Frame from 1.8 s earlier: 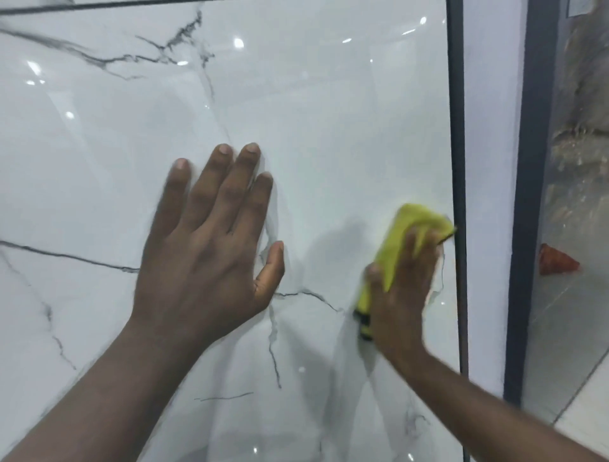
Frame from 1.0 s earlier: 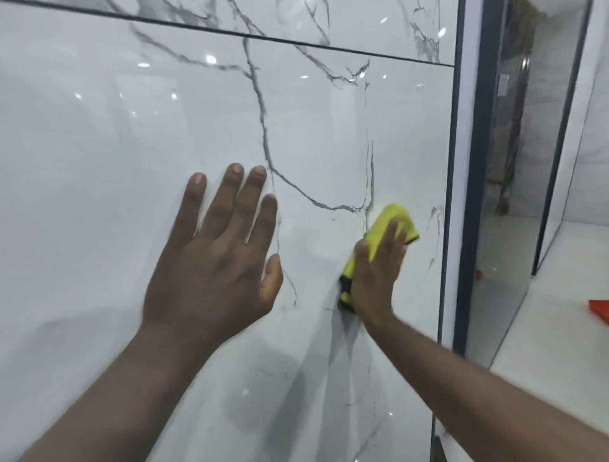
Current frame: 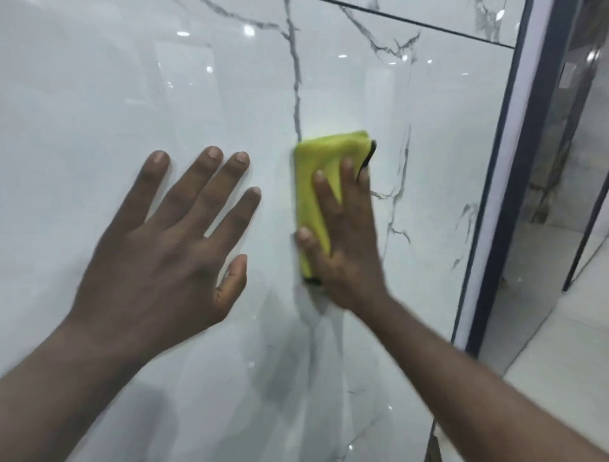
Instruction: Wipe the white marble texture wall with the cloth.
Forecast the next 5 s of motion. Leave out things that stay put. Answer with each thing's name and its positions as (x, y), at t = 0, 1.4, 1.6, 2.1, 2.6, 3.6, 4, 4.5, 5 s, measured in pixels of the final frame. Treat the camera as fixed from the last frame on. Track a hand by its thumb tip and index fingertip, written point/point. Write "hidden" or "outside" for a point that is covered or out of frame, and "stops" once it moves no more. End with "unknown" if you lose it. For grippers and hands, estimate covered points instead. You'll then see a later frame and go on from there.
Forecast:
yellow cloth with black trim: (331, 200) (163, 303) (173, 216) outside hidden hidden hidden hidden hidden
left hand: (226, 243)/(232, 181) outside outside outside unknown
right hand: (313, 218)/(338, 169) (117, 303)/(167, 238) (153, 249)/(200, 196) outside unknown

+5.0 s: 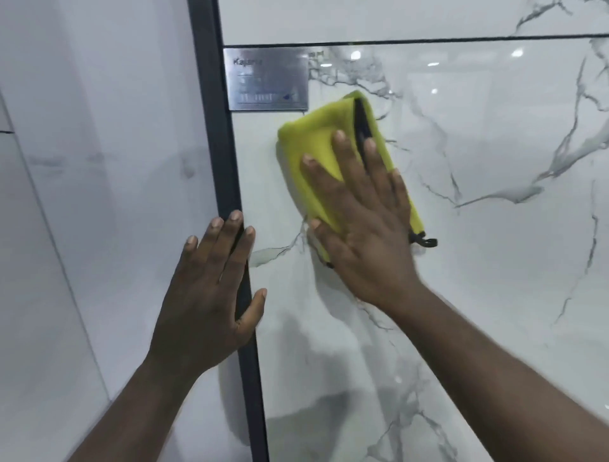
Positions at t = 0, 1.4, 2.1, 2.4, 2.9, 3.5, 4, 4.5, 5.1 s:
yellow cloth with black trim: (347, 176) (461, 251) outside outside outside outside outside outside outside
left hand: (255, 288)/(240, 230) (363, 279)/(350, 226) outside (608, 244)/outside outside outside outside outside outside
right hand: (323, 222)/(331, 163) (447, 281)/(468, 232) outside outside outside outside outside outside outside

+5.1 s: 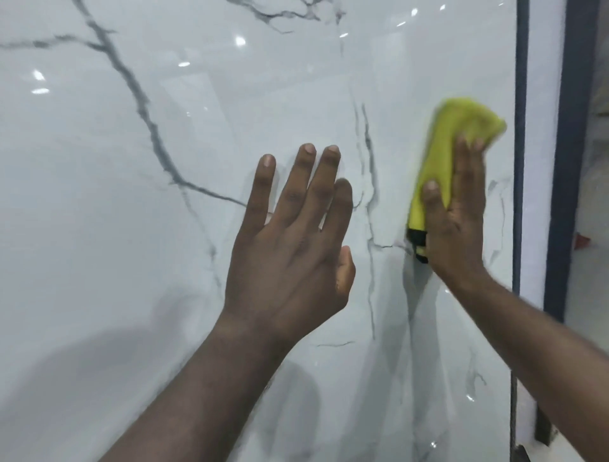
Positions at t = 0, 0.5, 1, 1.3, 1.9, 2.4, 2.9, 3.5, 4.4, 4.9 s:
yellow cloth with black trim: (449, 171) (489, 192) (473, 191) (508, 220) (489, 210) (497, 229) (466, 253) (360, 216) (299, 280) (274, 308)
left hand: (333, 235)/(327, 174) (368, 229)/(362, 174) (368, 231)/(362, 175) (367, 231)/(361, 175) (366, 232)/(360, 176) (364, 233)/(359, 176) (363, 232)/(357, 176) (240, 299)/(224, 234) (99, 385)/(49, 312) (101, 382)/(49, 312)
right hand: (432, 180)/(462, 141) (453, 196)/(478, 162) (448, 211)/(468, 172) (483, 217)/(509, 194) (479, 222)/(507, 192) (480, 227)/(513, 206) (435, 251)/(471, 216) (356, 249)/(383, 194) (266, 302)/(306, 248) (255, 342)/(267, 283)

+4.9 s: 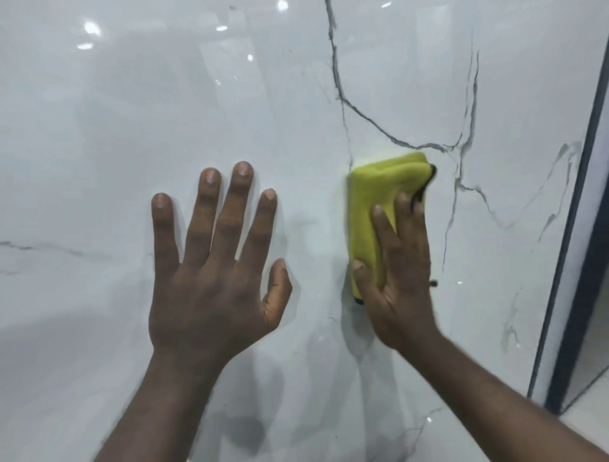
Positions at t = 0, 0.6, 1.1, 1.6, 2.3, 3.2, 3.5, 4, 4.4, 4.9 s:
yellow cloth with black trim: (388, 219) (436, 243) (250, 263) (146, 295) (193, 339) outside outside outside outside outside
left hand: (264, 253)/(250, 188) (262, 257)/(251, 193) (34, 347)/(7, 273) (1, 389)/outside (18, 385)/outside outside outside outside outside outside
right hand: (366, 247)/(386, 197) (399, 262)/(443, 232) (216, 285)/(252, 223) (157, 322)/(154, 261) (189, 382)/(174, 337) outside outside outside outside outside

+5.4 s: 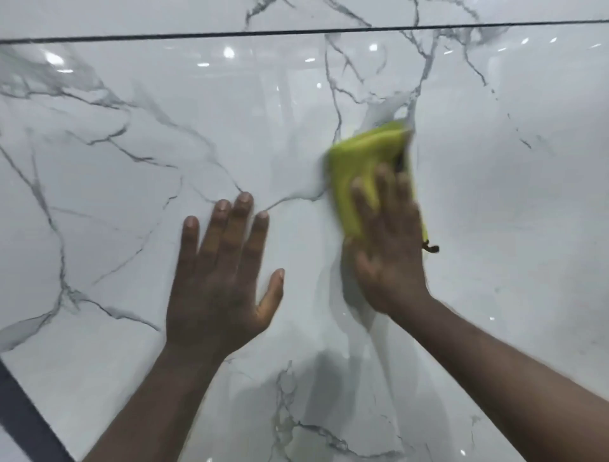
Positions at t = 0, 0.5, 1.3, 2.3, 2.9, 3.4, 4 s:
yellow cloth with black trim: (375, 186) (404, 253) (296, 228) (122, 252) (76, 273) (77, 307) (130, 408)
left hand: (272, 261)/(249, 209) (274, 265)/(255, 216) (127, 332)/(91, 284) (28, 351)/(14, 306) (41, 447)/outside outside outside
right hand: (355, 243)/(354, 196) (375, 275)/(397, 234) (258, 252)/(284, 203) (97, 312)/(85, 246) (46, 328)/(36, 254) (33, 375)/(27, 314) (136, 438)/(120, 398)

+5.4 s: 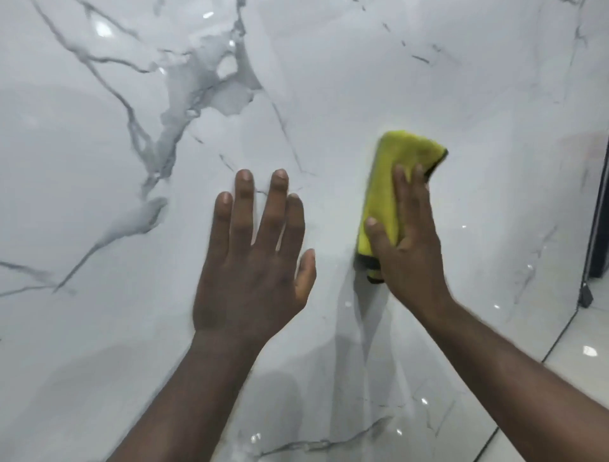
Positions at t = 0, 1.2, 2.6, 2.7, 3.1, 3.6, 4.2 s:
yellow cloth with black trim: (396, 198) (478, 177) (588, 65) (592, 28) outside outside outside
left hand: (295, 245)/(273, 191) (413, 138)/(393, 122) (523, 73)/(517, 37) (542, 61)/(534, 27) (573, 35)/(569, 6) (574, 48)/(578, 8) (573, 50)/(575, 12)
right hand: (371, 228)/(395, 178) (470, 171)/(491, 137) (569, 67)/(592, 38) (573, 46)/(593, 13) (606, 18)/outside (608, 10)/outside outside

